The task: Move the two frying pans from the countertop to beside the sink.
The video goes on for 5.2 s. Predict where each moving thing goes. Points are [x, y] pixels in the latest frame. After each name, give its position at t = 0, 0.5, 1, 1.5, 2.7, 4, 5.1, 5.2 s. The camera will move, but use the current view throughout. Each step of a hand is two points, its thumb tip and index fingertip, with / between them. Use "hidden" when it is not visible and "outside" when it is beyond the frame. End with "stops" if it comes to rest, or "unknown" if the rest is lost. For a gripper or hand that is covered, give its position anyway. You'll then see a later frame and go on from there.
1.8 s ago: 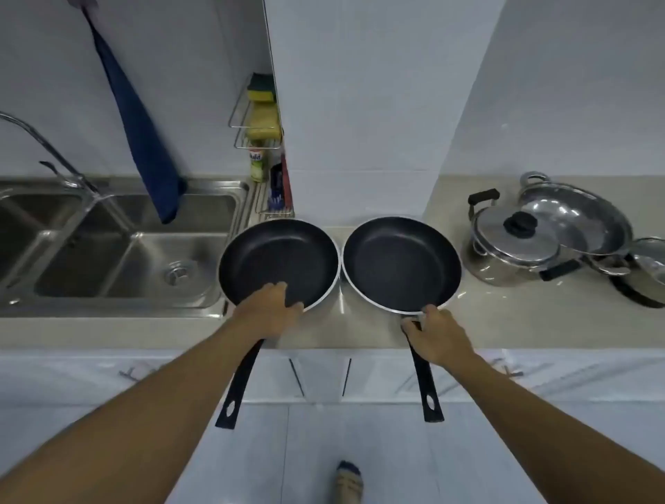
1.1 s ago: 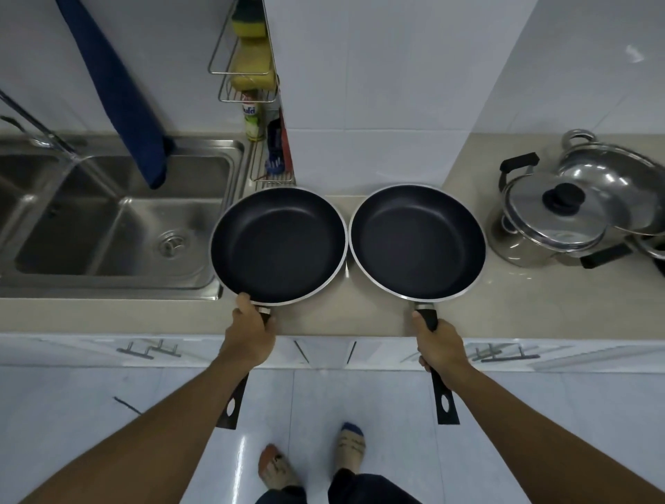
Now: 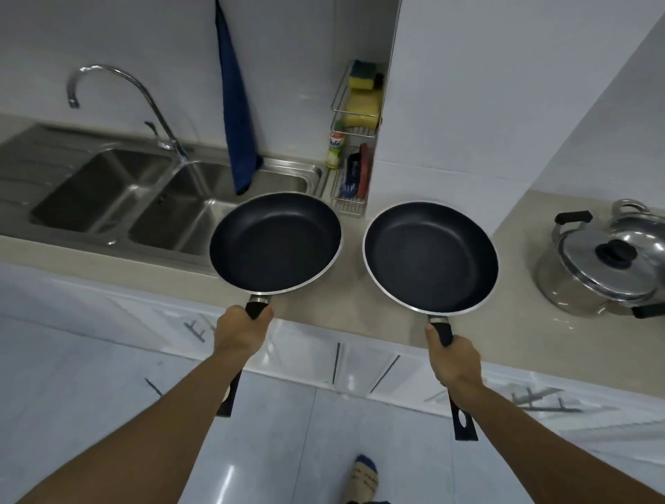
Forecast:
black frying pan: [275, 243] [41, 257] outside outside outside outside outside outside
black frying pan: [430, 258] [255, 226] [100, 195] [4, 166] outside outside outside outside
left hand: [268, 307]/[254, 327] [50, 336]/[32, 370] outside outside outside outside outside outside
right hand: [430, 327]/[432, 353] [265, 300]/[275, 328] [126, 255]/[144, 279] [38, 214]/[60, 234] outside outside outside outside

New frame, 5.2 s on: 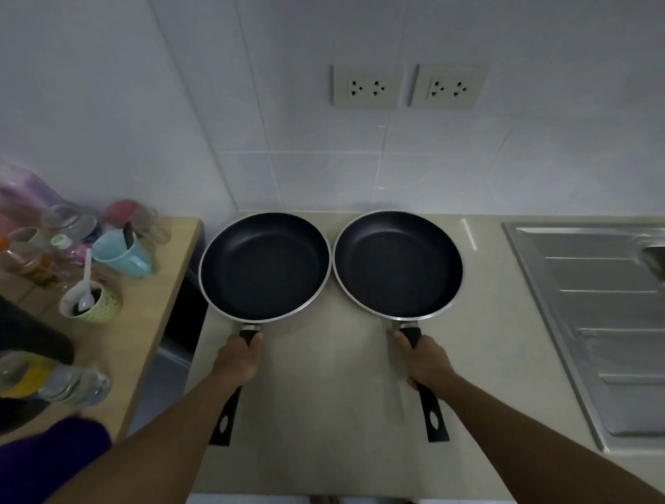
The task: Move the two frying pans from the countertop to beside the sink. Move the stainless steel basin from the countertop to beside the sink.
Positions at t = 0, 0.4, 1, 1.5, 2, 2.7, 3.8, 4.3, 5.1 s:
black frying pan: [265, 267] [253, 256] [250, 248] [248, 250] [248, 250] hidden hidden hidden hidden
black frying pan: [397, 265] [382, 255] [375, 251] [375, 250] [375, 250] hidden hidden hidden hidden
left hand: [258, 333]/[239, 346] [246, 319]/[230, 334] [243, 310]/[226, 323] [276, 293]/[266, 282] [531, 301]/[496, 279] outside outside unknown
right hand: [398, 331]/[408, 359] [380, 318]/[390, 345] [377, 313]/[387, 339] [393, 299]/[418, 303] [586, 332]/[594, 329] outside unknown

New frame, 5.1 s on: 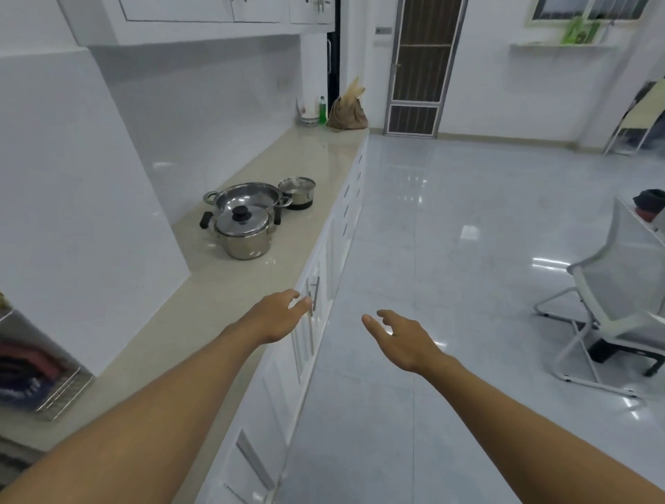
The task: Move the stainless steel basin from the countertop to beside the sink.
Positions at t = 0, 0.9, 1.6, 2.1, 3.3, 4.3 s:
stainless steel basin with two handles: [248, 197] [248, 197] [248, 197] [248, 197] [230, 198] [226, 199]
left hand: [309, 297]/[298, 294] [281, 199]/[278, 210] [260, 174]/[252, 180] [253, 175]/[247, 183] [211, 205]/[202, 204] [198, 204]/[190, 200]
right hand: [366, 316]/[378, 311] [322, 205]/[332, 211] [297, 179]/[300, 183] [291, 185]/[295, 194] [267, 196]/[261, 191] [253, 194]/[253, 187]

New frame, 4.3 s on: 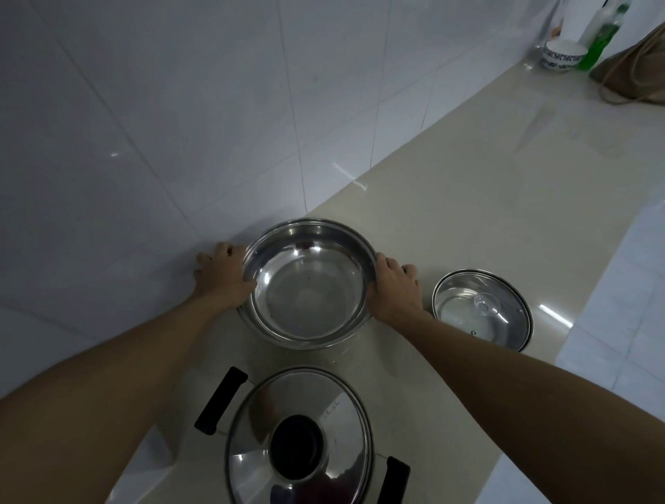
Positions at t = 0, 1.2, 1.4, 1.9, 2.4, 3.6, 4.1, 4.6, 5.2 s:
stainless steel basin with two handles: [309, 283] [328, 343] [303, 431] outside hidden hidden hidden hidden hidden
left hand: [252, 280]/[244, 259] [203, 399]/[178, 366] outside unknown
right hand: [369, 290]/[376, 263] [429, 282]/[412, 253] [407, 336]/[386, 307] outside unknown

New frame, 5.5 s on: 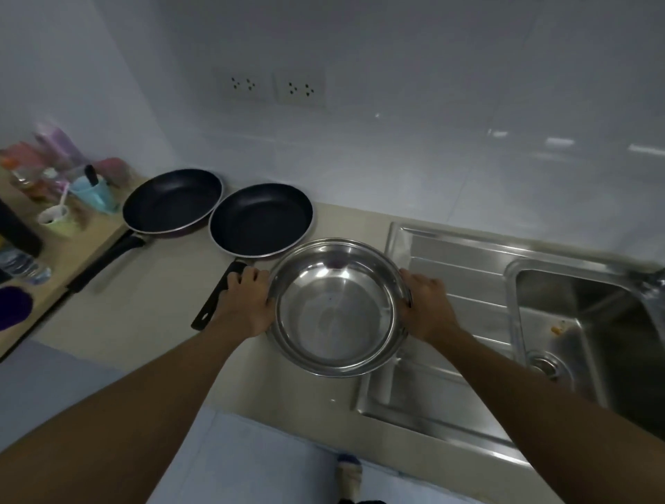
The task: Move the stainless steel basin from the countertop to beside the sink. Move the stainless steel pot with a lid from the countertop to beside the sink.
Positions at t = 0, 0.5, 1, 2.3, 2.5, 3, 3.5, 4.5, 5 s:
stainless steel basin with two handles: [336, 308] [330, 294] [326, 286] [350, 230] [351, 228] [349, 226] [349, 226] hidden hidden
left hand: [273, 298]/[264, 280] [277, 281]/[271, 268] [284, 282]/[280, 250] [317, 225]/[312, 203] [318, 223]/[313, 201] [320, 222]/[315, 204] [341, 238]/[340, 219] outside unknown
right hand: [399, 295]/[395, 284] [385, 288]/[384, 275] [362, 290]/[389, 268] [376, 236]/[404, 217] [375, 235]/[403, 216] [375, 227]/[399, 213] [407, 263]/[446, 254] outside unknown

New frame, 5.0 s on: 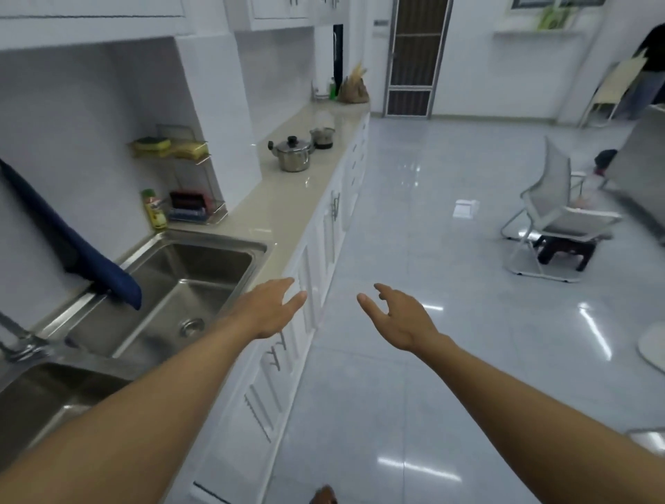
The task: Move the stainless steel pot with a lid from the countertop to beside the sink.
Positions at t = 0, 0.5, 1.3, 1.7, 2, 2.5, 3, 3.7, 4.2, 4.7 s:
left hand: [304, 293]/[290, 277] [345, 217]/[335, 212] [354, 158]/[343, 158] [340, 138]/[332, 138] [330, 130]/[322, 132] [310, 124]/[304, 127] [286, 131]/[280, 136] [276, 143]/[271, 146] [285, 141]/[280, 148] [289, 142]/[283, 149]
right hand: [361, 296]/[377, 284] [388, 224]/[402, 224] [391, 158]/[395, 163] [373, 137]/[378, 142] [360, 128]/[364, 133] [337, 123]/[337, 128] [313, 135]/[316, 140] [308, 139]/[301, 141] [299, 133]/[296, 137] [300, 137]/[299, 138]

